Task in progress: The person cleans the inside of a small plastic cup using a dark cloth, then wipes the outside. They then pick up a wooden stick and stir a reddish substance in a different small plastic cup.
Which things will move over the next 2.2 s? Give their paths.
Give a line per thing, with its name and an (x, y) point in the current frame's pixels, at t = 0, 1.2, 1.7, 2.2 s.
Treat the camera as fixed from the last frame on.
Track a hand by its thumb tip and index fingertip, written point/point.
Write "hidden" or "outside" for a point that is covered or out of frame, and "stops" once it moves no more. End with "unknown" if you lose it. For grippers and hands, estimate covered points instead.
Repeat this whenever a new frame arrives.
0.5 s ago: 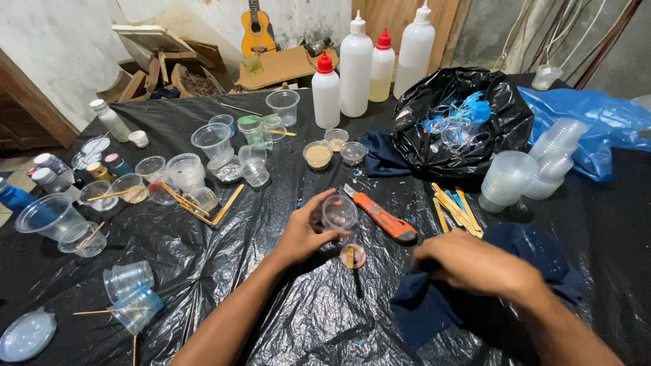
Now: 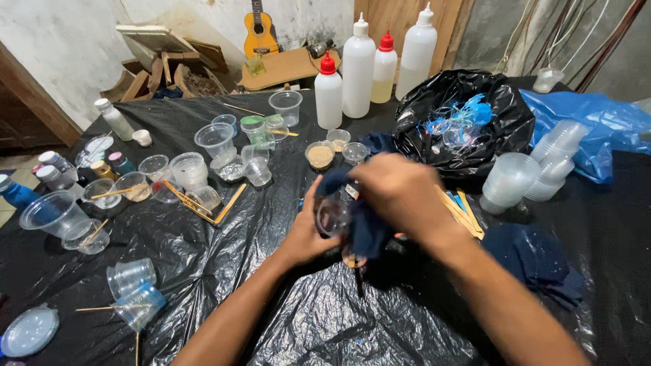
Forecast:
dark navy cloth: (364, 219) (377, 238) (373, 204) (367, 233)
left hand: (343, 235)/(323, 173) (336, 240)/(328, 183) (344, 231)/(324, 204) (332, 229)/(324, 201)
right hand: (363, 181)/(354, 177) (346, 219)/(345, 216) (377, 181)/(363, 163) (353, 213)/(350, 223)

